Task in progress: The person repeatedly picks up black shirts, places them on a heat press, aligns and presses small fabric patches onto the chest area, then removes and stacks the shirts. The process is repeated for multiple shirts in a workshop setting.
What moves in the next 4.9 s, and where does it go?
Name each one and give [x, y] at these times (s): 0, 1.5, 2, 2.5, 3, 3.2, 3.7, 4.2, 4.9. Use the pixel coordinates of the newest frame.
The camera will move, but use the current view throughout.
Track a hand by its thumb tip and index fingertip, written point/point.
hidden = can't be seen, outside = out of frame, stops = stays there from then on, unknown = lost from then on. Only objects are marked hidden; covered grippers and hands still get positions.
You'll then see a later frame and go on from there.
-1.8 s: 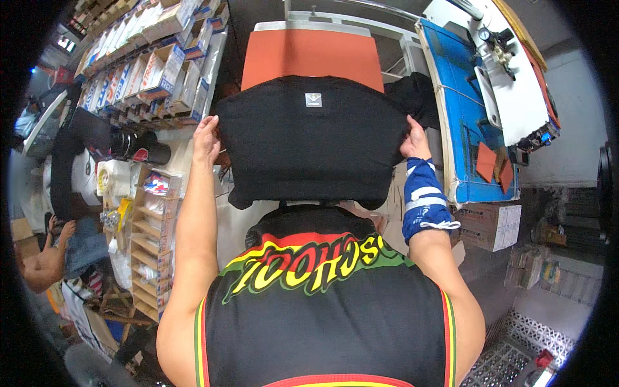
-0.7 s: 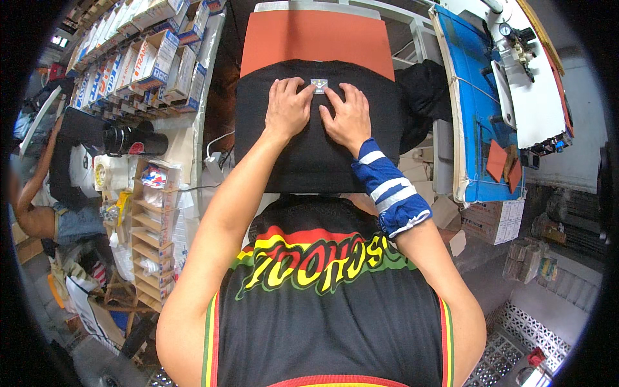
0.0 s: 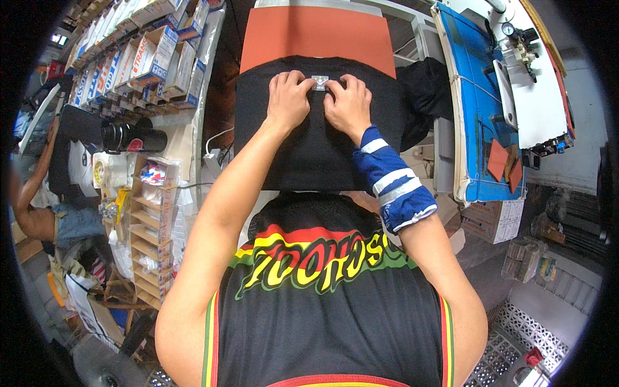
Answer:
black T-shirt: [426, 92] [426, 92] [426, 92] [426, 92] [419, 105] [476, 145] [509, 238] [512, 166] [465, 131]
blue and white heat press head: [493, 102] [476, 93] [386, 88] [527, 137] stops
left hand: [306, 89]/[313, 81] [305, 87]/[308, 82] [208, 186]/[203, 181] [246, 235]/[247, 235] [299, 251]/[296, 245] [395, 227]/[393, 208] [450, 218]/[451, 210] [498, 75]/[491, 55] [424, 169]/[416, 168]
right hand: [329, 97]/[330, 85] [506, 135]/[507, 147] [399, 120]/[484, 88] [368, 122]/[410, 84] [433, 72]/[431, 69] [499, 126]/[495, 119] [564, 249]/[572, 241] [569, 142]/[565, 133] [502, 167]/[500, 168]

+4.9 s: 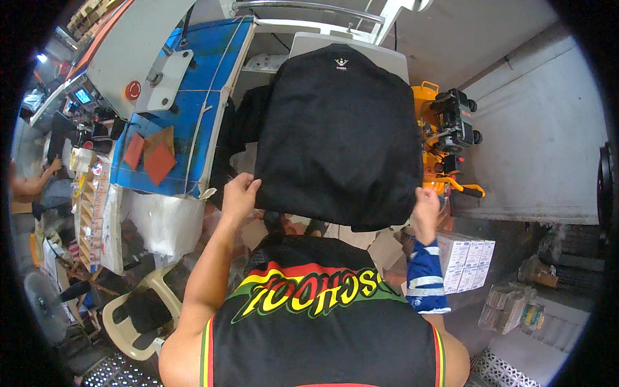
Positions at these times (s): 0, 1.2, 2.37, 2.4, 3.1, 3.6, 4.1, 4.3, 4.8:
black T-shirt: [339, 140] [337, 161] [350, 155] [349, 149] [334, 163] [327, 163] [331, 162] [334, 164] [332, 167]
orange square pad: [159, 164] [159, 164] [159, 164] [159, 164] [159, 164] [162, 156] [276, 106] [324, 68] hidden
left hand: [258, 182]/[253, 181] [267, 105]/[270, 95] [223, 75]/[220, 70] [239, 58]/[234, 53] [253, 201]/[251, 201] [161, 166]/[149, 147] [265, 109]/[275, 92] [315, 66]/[310, 52] [339, 104]/[349, 104]
right hand: [418, 189]/[418, 191] [415, 135]/[417, 127] [493, 141]/[496, 138] [483, 118]/[487, 116] [419, 216]/[415, 215] [341, 147]/[350, 123] [362, 113]/[361, 105] [361, 111]/[362, 105] [361, 106]/[362, 101]

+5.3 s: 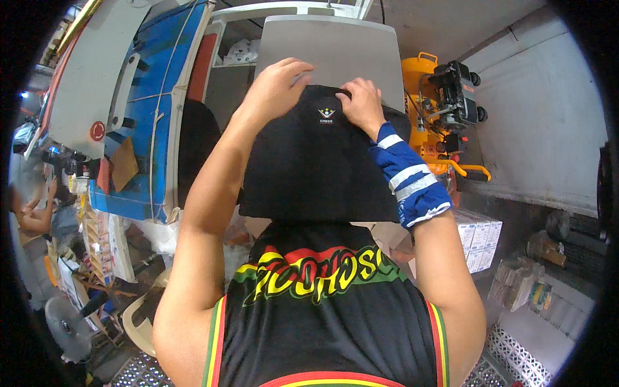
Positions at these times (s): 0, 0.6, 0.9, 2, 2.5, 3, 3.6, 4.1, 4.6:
black T-shirt: [197, 145] [197, 145] [197, 145] [197, 145] [190, 144] [173, 159] [208, 252] [135, 184] [177, 133]
black T-shirt: [317, 157] [305, 147] stops
blue and white heat press head: [126, 104] [126, 104] [128, 107] [349, 64] [326, 76] stops
small square logo patch: hidden hidden hidden [147, 123] [147, 123] [142, 143] [139, 158] [137, 172] hidden
left hand: [309, 77]/[310, 68] [98, 156]/[87, 154] [104, 158]/[88, 150] [126, 200]/[126, 197] [121, 152]/[131, 149] [112, 176]/[102, 160] [115, 205]/[112, 198] [65, 172]/[65, 169] [119, 152]/[133, 174]
right hand: [338, 94]/[344, 91] [325, 108]/[322, 94] [347, 115]/[341, 105] [394, 117]/[449, 109] [288, 155]/[305, 145] [105, 179]/[110, 165] [245, 367]/[244, 354] [177, 177]/[192, 178] [219, 131]/[225, 149]

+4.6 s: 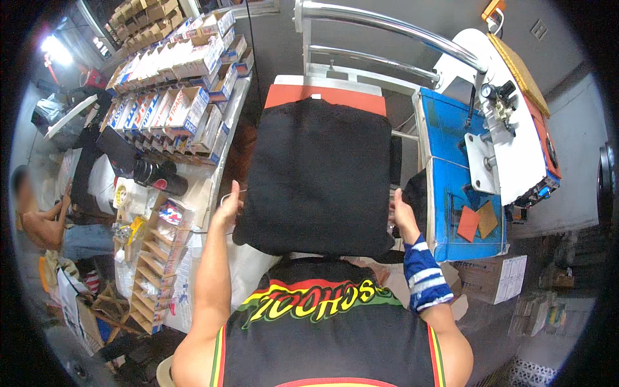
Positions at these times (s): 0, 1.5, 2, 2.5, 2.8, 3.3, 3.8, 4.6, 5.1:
black T-shirt: [317, 179] [317, 200] [317, 200] [314, 206] [314, 204] [314, 207] [313, 207] [318, 208] [314, 203]
orange square pad: [468, 223] [474, 216] [287, 187] [282, 139] [327, 131] hidden hidden hidden hidden
left hand: [237, 180]/[249, 212] [205, 200]/[208, 202] [283, 184]/[286, 171] [271, 133]/[277, 124] [326, 120]/[332, 117] [309, 147]/[307, 141] [308, 145]/[305, 143] [315, 162]/[314, 150] [217, 261]/[216, 258]
right hand: [396, 188]/[384, 204] [466, 223]/[472, 225] [319, 185]/[319, 184] [330, 154]/[336, 144] [334, 151]/[336, 147] [333, 150]/[333, 146] [333, 149]/[333, 147] [319, 165]/[318, 152] [320, 153]/[324, 143]

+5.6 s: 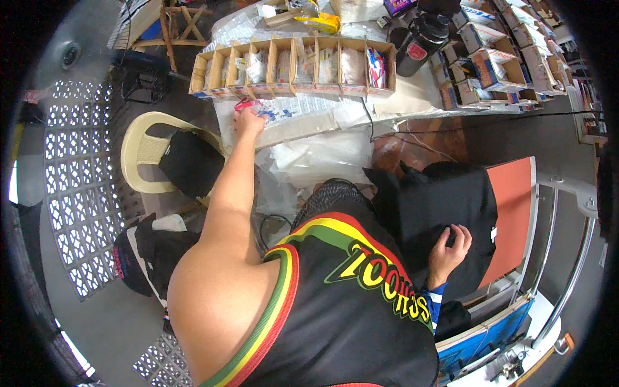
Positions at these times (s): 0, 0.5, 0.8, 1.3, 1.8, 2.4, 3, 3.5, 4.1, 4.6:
blue and white heat press head: [503, 348] [503, 348] [503, 348] [503, 348] [503, 348] [503, 348] [503, 348] [475, 360] [490, 328] [498, 282]
blue printed transfer label: hidden [384, 184] [435, 242] [485, 234] [485, 236] [485, 237] [487, 238] [487, 238] [487, 238] hidden
left hand: [265, 118]/[252, 114] [376, 182]/[378, 177] [429, 235]/[434, 228] [472, 225]/[475, 221] [467, 229]/[482, 226] [469, 229]/[482, 227] [496, 181]/[503, 180] [317, 170]/[305, 170] [320, 159]/[321, 159] [307, 184]/[305, 185]
right hand: [448, 230]/[454, 227] [420, 233]/[425, 228] [435, 253]/[433, 251] [483, 243]/[480, 248] [468, 246]/[479, 244] [468, 246]/[479, 244] [485, 315]/[489, 313] [443, 386]/[434, 386] [466, 345]/[464, 352] [486, 292]/[514, 326]

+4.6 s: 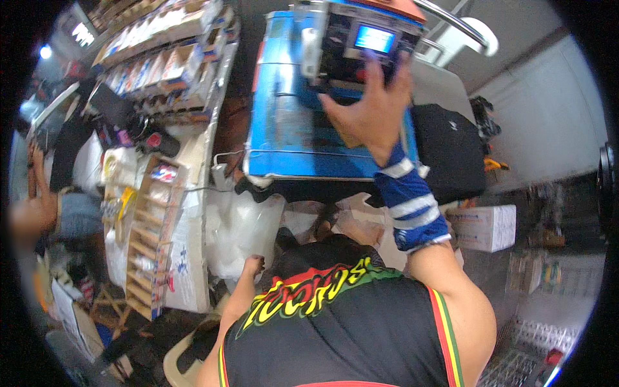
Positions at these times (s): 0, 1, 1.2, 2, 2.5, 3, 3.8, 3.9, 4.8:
black T-shirt: [448, 150] [464, 156] [451, 156] [431, 160] [431, 160] [452, 172] outside outside [428, 364]
orange square pad: hidden hidden hidden [449, 116] [356, 122] [356, 122] hidden hidden hidden
left hand: [262, 256]/[264, 257] [440, 117]/[444, 109] [433, 105]/[435, 100] [444, 111]/[435, 103] [397, 178]/[384, 172] [426, 192]/[424, 185] outside outside [464, 315]/[465, 311]
right hand: [328, 98]/[367, 54] [474, 228]/[477, 225] [455, 270]/[455, 269] [465, 204]/[465, 202] [462, 195]/[462, 190] [515, 165]/[506, 158] unknown

